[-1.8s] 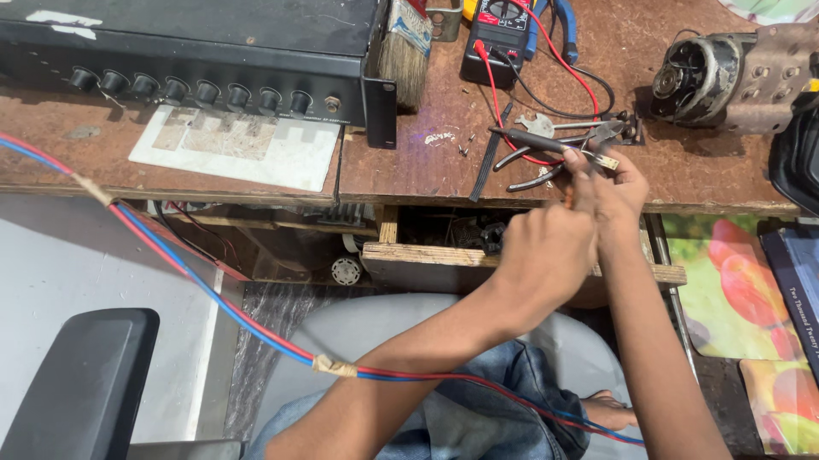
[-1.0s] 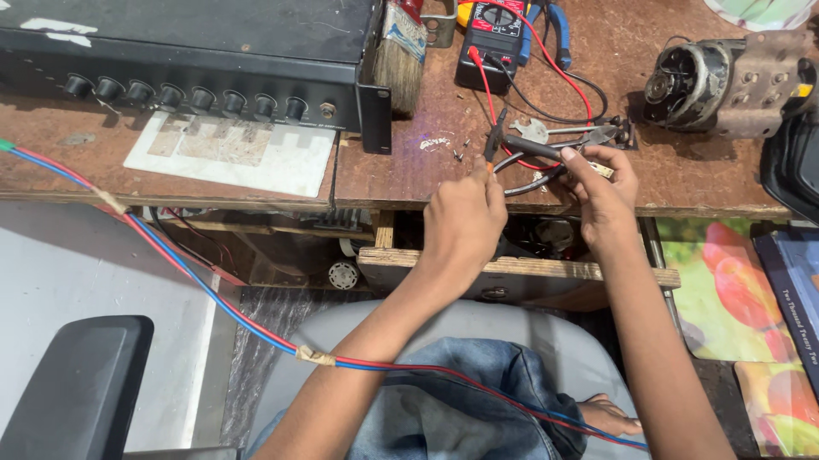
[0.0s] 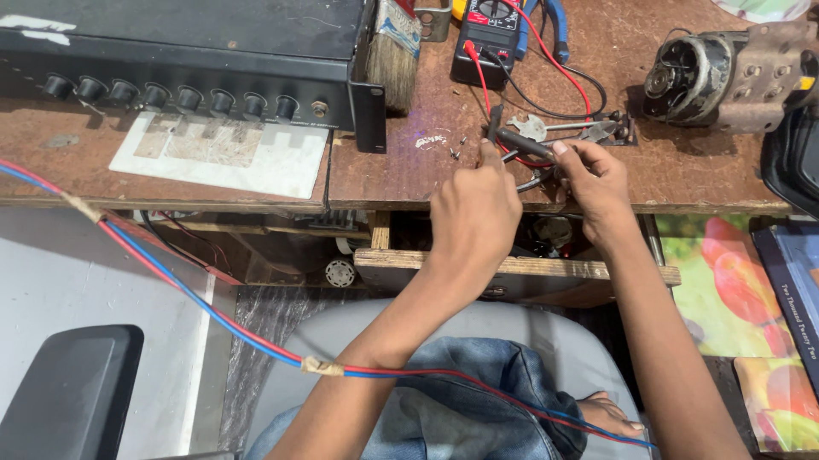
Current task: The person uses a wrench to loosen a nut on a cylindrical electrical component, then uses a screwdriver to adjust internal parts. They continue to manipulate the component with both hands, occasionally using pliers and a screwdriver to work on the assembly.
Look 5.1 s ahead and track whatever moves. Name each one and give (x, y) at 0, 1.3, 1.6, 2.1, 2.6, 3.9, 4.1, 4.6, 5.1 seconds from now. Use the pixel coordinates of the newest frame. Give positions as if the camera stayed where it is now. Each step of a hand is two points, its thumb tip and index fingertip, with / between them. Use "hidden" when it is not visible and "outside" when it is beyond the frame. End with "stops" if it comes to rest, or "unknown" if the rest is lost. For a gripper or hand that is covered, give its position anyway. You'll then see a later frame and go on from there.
orange-handled file: (490, 141) (482, 149) (479, 154) (470, 146) (480, 153) (478, 145) (474, 146) (483, 148) (475, 147)
dark soldering iron element with wires: (531, 148) (523, 149) (527, 151) (522, 151) (519, 154) stops
left hand: (502, 179)/(480, 151) (495, 174)/(477, 157) (488, 173)/(475, 166) (480, 166)/(465, 149) (486, 176)/(471, 153) (486, 168)/(477, 156) (484, 165)/(476, 152) (489, 178)/(476, 153) (484, 170)/(474, 152)
right hand: (557, 145)/(552, 150) (548, 165)/(550, 150) (545, 178)/(561, 138) (539, 182)/(553, 143) (539, 188)/(549, 149) (535, 201)/(537, 161) (534, 204)/(535, 167) (529, 201)/(533, 167) (528, 197)/(537, 171)

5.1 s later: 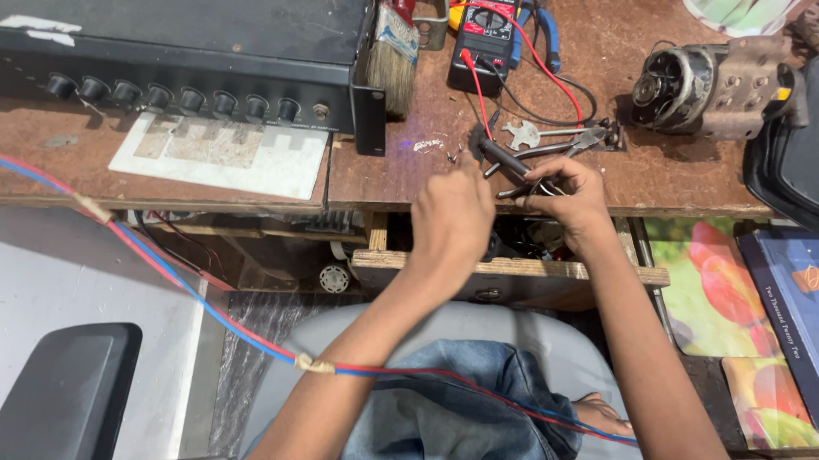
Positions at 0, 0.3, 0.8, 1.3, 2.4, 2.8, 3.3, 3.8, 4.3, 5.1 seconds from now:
orange-handled file: (470, 153) (478, 150) (468, 153) (469, 158) (479, 163) (475, 160) (460, 151) (477, 160) (479, 156) (465, 238)
left hand: (479, 176)/(469, 158) (481, 175)/(474, 164) (479, 185)/(463, 156) (478, 193)/(463, 159) (485, 199)/(470, 164) (484, 190)/(466, 161) (472, 182)/(456, 153) (483, 189)/(466, 160) (479, 177)/(472, 151) (463, 263)/(457, 227)
right hand: (521, 202)/(530, 177) (523, 200)/(533, 174) (522, 207)/(535, 183) (524, 211)/(533, 188) (522, 210)/(532, 185) (522, 212)/(532, 186) (525, 208)/(533, 183) (527, 205)/(533, 181) (512, 182)/(551, 127) (523, 252)/(568, 213)

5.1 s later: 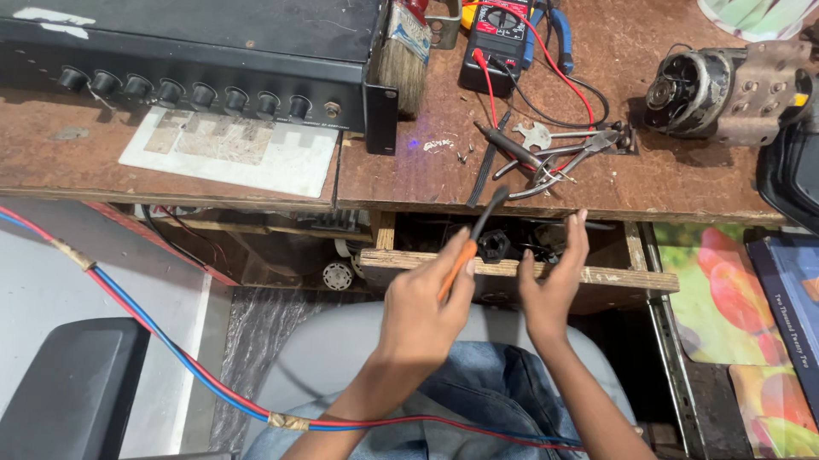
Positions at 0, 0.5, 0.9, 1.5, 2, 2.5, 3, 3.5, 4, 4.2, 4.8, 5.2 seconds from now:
orange-handled file: (472, 239) (451, 278) (437, 259) (467, 248) (464, 249) (462, 248) (469, 244) (462, 252) (456, 235) (463, 243) (474, 246) (465, 255)
black plastic cylindrical socket: (494, 243) hidden hidden hidden hidden hidden (500, 244) (518, 228) (511, 225) (510, 226) (510, 227) (499, 229)
left hand: (470, 263)/(464, 228) (445, 306)/(442, 279) (433, 292)/(431, 260) (454, 260)/(464, 242) (450, 261)/(461, 243) (451, 259)/(461, 241) (445, 264)/(457, 237) (434, 287)/(434, 254) (445, 257)/(431, 235) (452, 270)/(456, 235) (465, 281)/(470, 240) (463, 289)/(460, 251)
right hand: (528, 253)/(575, 216) (488, 275)/(503, 234) (498, 239)/(500, 234) (477, 277)/(476, 261) (482, 299)/(453, 284) (469, 287)/(466, 273) (493, 257)/(508, 253) (509, 242)/(519, 241) (509, 237)/(516, 240) (502, 237)/(513, 240) (496, 234)/(507, 241) (490, 240)/(502, 240)

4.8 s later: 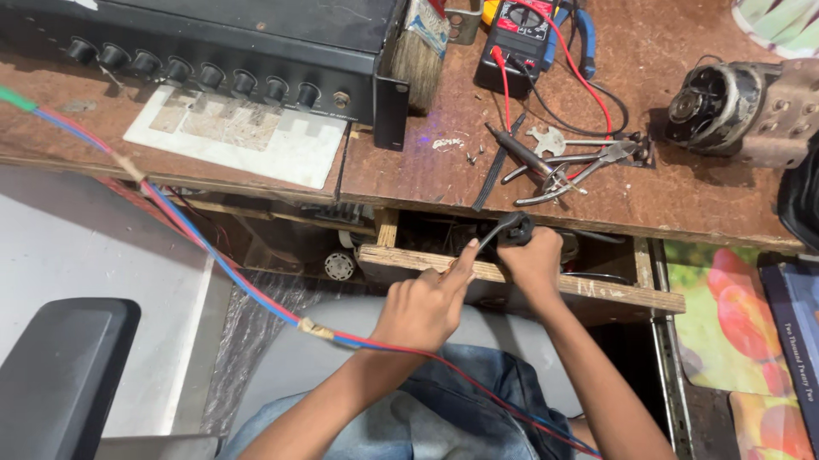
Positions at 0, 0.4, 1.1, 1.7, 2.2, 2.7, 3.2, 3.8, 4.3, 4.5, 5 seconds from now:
orange-handled file: (477, 248) (468, 257) (495, 254) (489, 260) (486, 246) (504, 223) (473, 240) (477, 243) (505, 249) stops
black plastic cylindrical socket: (516, 231) (504, 234) (509, 233) (513, 230) (507, 231) (526, 221) (513, 223) (535, 228) stops
left hand: (465, 283)/(474, 242) (463, 291)/(462, 253) (487, 295)/(487, 254) (486, 293)/(483, 254) (479, 276)/(482, 238) (492, 252)/(500, 216) (467, 274)/(468, 236) (475, 273)/(476, 237) (507, 283)/(501, 245) (509, 290)/(501, 251) (509, 293)/(502, 246)
right hand: (501, 237)/(512, 245) (495, 243)/(507, 244) (500, 245)/(514, 248) (503, 237)/(517, 245) (497, 237)/(511, 241) (517, 224)/(530, 230) (511, 227)/(519, 226) (520, 232)/(526, 234) (522, 226)/(534, 231) stops

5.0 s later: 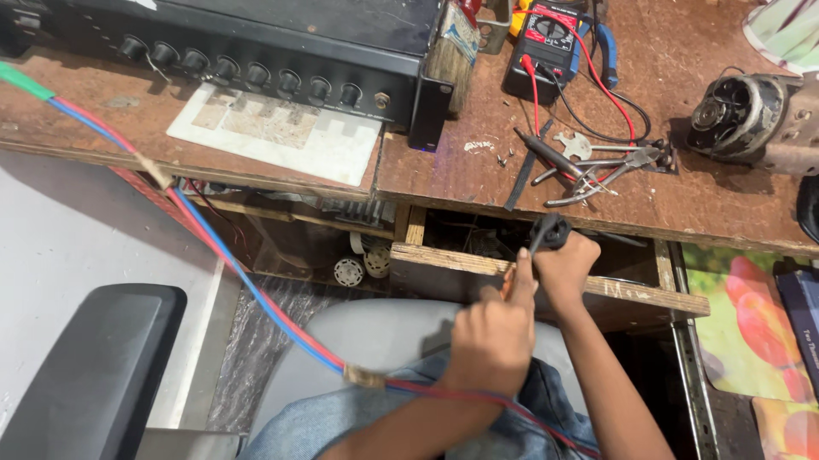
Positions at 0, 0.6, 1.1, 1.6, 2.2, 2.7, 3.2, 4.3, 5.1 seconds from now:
orange-handled file: (529, 254) (511, 275) (525, 272) (517, 268) (521, 254) (522, 260) (517, 254) (532, 255) (521, 240)
left hand: (527, 297)/(520, 251) (519, 314)/(504, 271) (535, 311)/(521, 275) (523, 310)/(510, 268) (524, 294)/(517, 257) (525, 305)/(517, 260) (520, 297)/(512, 255) (535, 319)/(526, 258) (519, 283)/(512, 239)

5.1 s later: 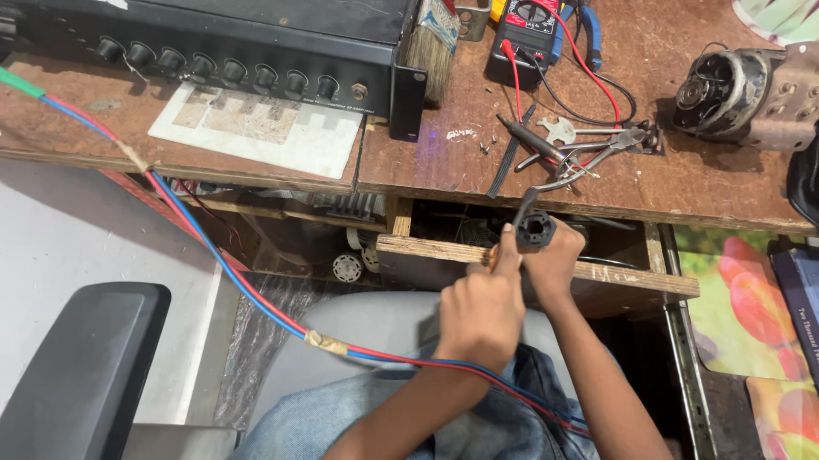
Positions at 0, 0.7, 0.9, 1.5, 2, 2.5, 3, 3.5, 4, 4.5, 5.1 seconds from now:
orange-handled file: (513, 229) (513, 255) (533, 252) (535, 238) (538, 234) (517, 223) (528, 248) (513, 226) (512, 229) (516, 233) (498, 241)
black plastic cylindrical socket: (535, 230) (534, 233) (539, 224) (538, 227) (539, 224) (539, 223) (521, 221) (521, 219) (520, 219) (524, 216) (536, 220)
left hand: (513, 271)/(505, 228) (518, 300)/(508, 254) (531, 304)/(523, 256) (529, 301)/(527, 247) (522, 303)/(525, 237) (513, 279)/(509, 223) (524, 294)/(518, 246) (508, 280)/(507, 225) (509, 283)/(505, 232) (511, 287)/(506, 236) (504, 280)/(492, 240)

